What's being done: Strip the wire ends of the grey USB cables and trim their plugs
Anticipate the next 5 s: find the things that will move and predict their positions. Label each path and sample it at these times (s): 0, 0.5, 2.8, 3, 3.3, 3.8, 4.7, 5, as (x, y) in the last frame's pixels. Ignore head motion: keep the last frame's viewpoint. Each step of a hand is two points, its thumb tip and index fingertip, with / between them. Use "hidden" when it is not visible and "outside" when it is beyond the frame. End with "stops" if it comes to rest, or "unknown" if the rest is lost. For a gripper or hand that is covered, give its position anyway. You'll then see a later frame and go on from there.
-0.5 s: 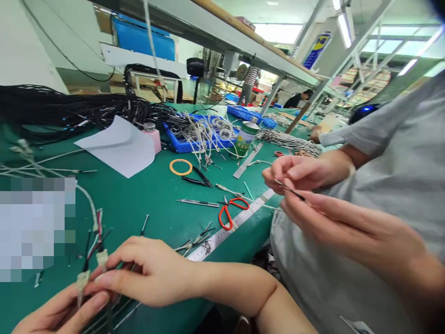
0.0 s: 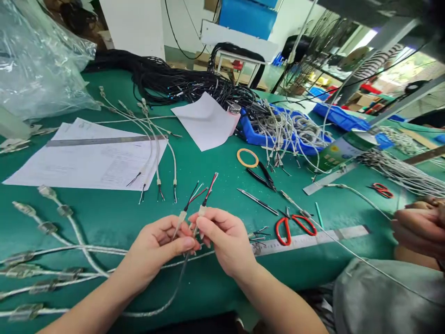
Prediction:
grey USB cable with fanned wires: (179, 224) (180, 217) hidden (158, 219) (157, 218) (153, 216) (160, 221) (161, 220)
grey USB cable with ferrite bead: (163, 309) (165, 299) hidden (180, 277) (178, 278) (134, 327) (145, 299) (143, 297)
metal craft knife: (259, 202) (259, 202) (252, 193) (254, 193) (259, 180) (208, 206) (195, 228) (193, 228)
left hand: (196, 238)/(191, 242) (183, 221)/(190, 227) unknown
right hand: (198, 219)/(195, 222) (202, 220)/(203, 223) (253, 195)/(257, 193) (254, 192)/(258, 192) (260, 184)/(254, 182) (210, 211)/(195, 196) (196, 234)/(187, 222) (197, 231)/(187, 223)

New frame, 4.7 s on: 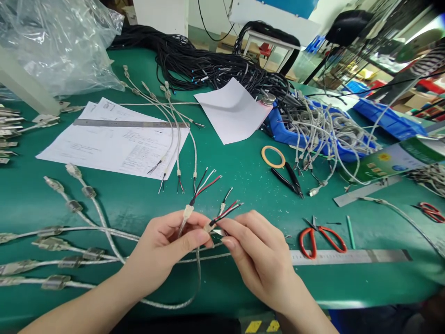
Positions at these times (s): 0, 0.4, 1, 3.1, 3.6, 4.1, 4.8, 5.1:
grey USB cable with fanned wires: (185, 220) (186, 219) (185, 217) hidden (180, 205) (178, 207) (181, 218) (182, 216)
grey USB cable with ferrite bead: (170, 307) (169, 305) (170, 306) hidden hidden (188, 274) (174, 308) (174, 304)

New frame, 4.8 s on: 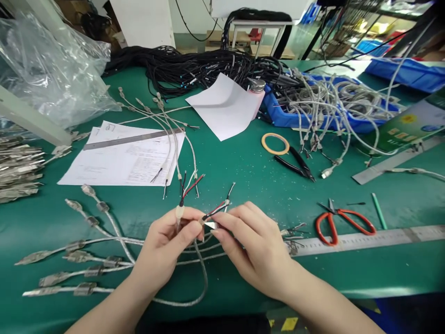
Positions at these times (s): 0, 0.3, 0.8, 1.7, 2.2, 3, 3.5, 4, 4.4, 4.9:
grey USB cable with ferrite bead: (177, 304) (177, 301) (176, 297) (176, 299) (176, 301) (178, 297) (179, 297) (179, 300) (180, 298) (179, 293)
left hand: (198, 222)/(203, 219) (199, 222)/(205, 220) (201, 222)/(206, 219) (203, 224)/(205, 225) (202, 222)/(206, 221) (204, 227)/(208, 224) (205, 226)/(207, 223) (205, 225)/(210, 225) (205, 223)/(210, 223) (207, 227)/(211, 224)

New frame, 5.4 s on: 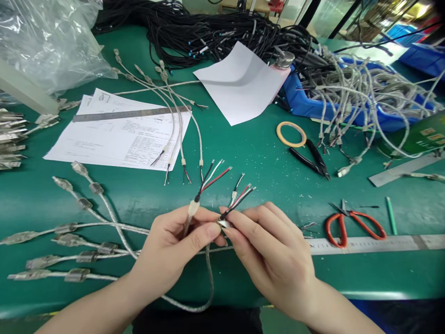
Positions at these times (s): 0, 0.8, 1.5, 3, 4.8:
grey USB cable with fanned wires: (191, 213) (189, 210) (201, 198) (241, 207) hidden
grey USB cable with ferrite bead: (182, 306) (182, 306) (181, 291) (186, 290) (195, 288)
metal craft knife: (226, 225) (230, 224) (251, 218) (265, 204) (309, 203)
left hand: (218, 226)/(222, 222) (215, 219)/(219, 214) (200, 204)/(214, 201) (228, 231)/(243, 254) unknown
right hand: (229, 230)/(222, 218) (235, 228)/(225, 215) (248, 224)/(241, 202) (241, 208)/(237, 228) (257, 175)/(252, 166)

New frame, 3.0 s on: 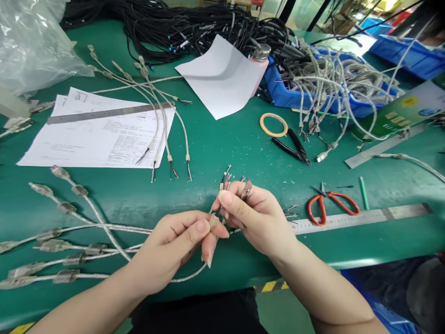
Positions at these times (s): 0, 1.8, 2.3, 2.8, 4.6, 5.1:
metal craft knife: (247, 190) (283, 180) stops
grey USB cable with clear plug: (344, 130) (344, 130) (344, 130) (344, 130) (274, 191) (261, 256)
right hand: (220, 194)/(219, 213) (240, 165)/(237, 157) (239, 160)/(237, 157) (220, 184)/(214, 186) (303, 165)/(273, 178) (222, 230)/(216, 232)

